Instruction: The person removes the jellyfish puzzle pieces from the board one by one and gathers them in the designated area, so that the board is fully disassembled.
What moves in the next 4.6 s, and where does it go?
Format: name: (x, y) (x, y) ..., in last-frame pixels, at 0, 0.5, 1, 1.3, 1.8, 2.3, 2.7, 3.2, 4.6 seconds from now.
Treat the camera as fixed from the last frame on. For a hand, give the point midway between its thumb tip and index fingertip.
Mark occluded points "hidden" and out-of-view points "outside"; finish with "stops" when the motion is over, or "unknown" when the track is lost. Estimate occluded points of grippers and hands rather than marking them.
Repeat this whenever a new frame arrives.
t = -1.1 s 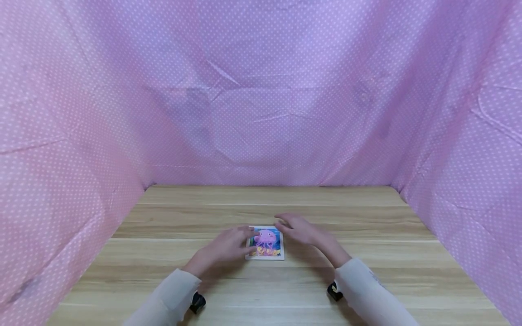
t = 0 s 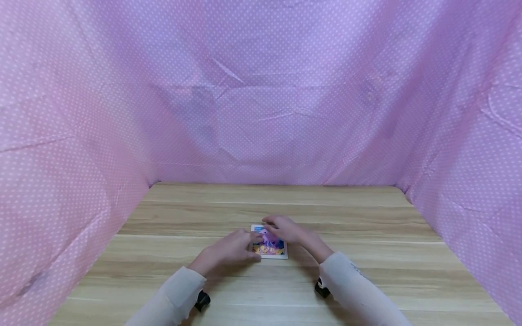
left hand: (262, 251) (261, 255) (258, 260) (256, 261) (255, 260) (255, 261) (256, 261) (255, 260) (258, 256)
right hand: (261, 225) (261, 227) (259, 228) (258, 230) (258, 231) (256, 232) (255, 233) (252, 230) (263, 226)

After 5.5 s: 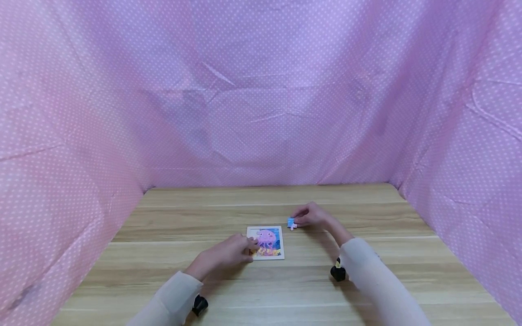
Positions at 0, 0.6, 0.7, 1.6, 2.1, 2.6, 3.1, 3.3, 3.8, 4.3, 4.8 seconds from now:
right hand: (292, 222) (295, 226) (295, 226) (296, 225) (281, 221) (263, 224) (255, 229) (255, 232) stops

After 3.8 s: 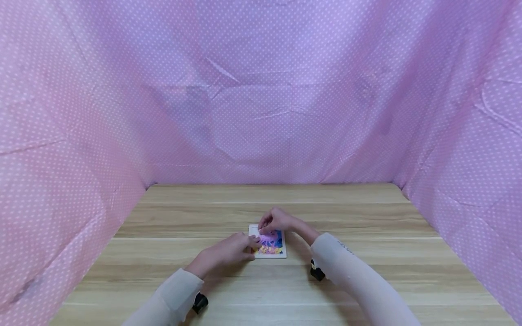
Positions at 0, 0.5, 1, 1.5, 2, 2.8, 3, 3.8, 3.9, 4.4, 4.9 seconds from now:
pink puzzle piece with jellyfish eyes: (267, 231) (268, 229) (268, 228) (268, 227) (273, 221) (307, 220) (311, 221) (311, 228) stops
right hand: (258, 233) (260, 232) (260, 230) (263, 229) (269, 220) (307, 219) (312, 221) (313, 228) stops

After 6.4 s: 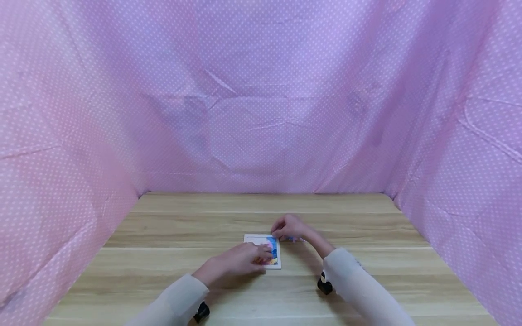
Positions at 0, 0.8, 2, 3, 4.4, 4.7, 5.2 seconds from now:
blue and pink corner puzzle piece: (272, 241) (272, 241) (272, 240) (297, 230) (324, 235) stops
left hand: (269, 267) (268, 267) (269, 267) (266, 267) (255, 268) stops
right hand: (271, 236) (267, 241) (271, 241) (296, 228) (327, 236) (327, 236) (321, 228)

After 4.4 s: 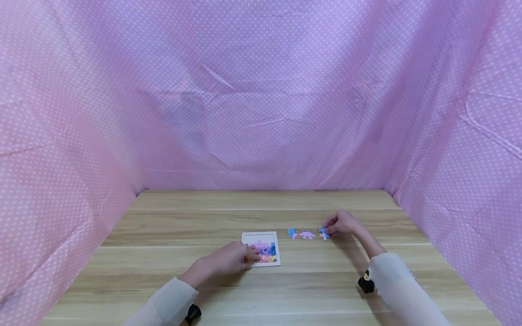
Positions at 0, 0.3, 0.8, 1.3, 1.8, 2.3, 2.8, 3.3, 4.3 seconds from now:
left hand: (255, 266) (255, 267) (255, 266) (261, 263) (262, 265) (262, 265) (262, 264) (262, 265) (267, 265)
right hand: (326, 233) (326, 234) (320, 226) (293, 231) (275, 242) (271, 245) stops

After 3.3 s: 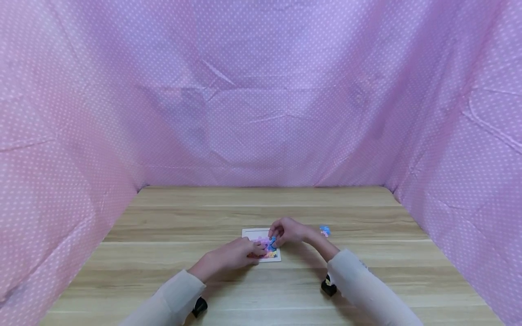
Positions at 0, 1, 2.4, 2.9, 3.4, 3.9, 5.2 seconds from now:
pink and dark blue edge puzzle piece: (271, 243) (270, 242) (319, 234) (329, 243) stops
right hand: (271, 246) (271, 245) (323, 234) (332, 243) (332, 244) (311, 232) (268, 240)

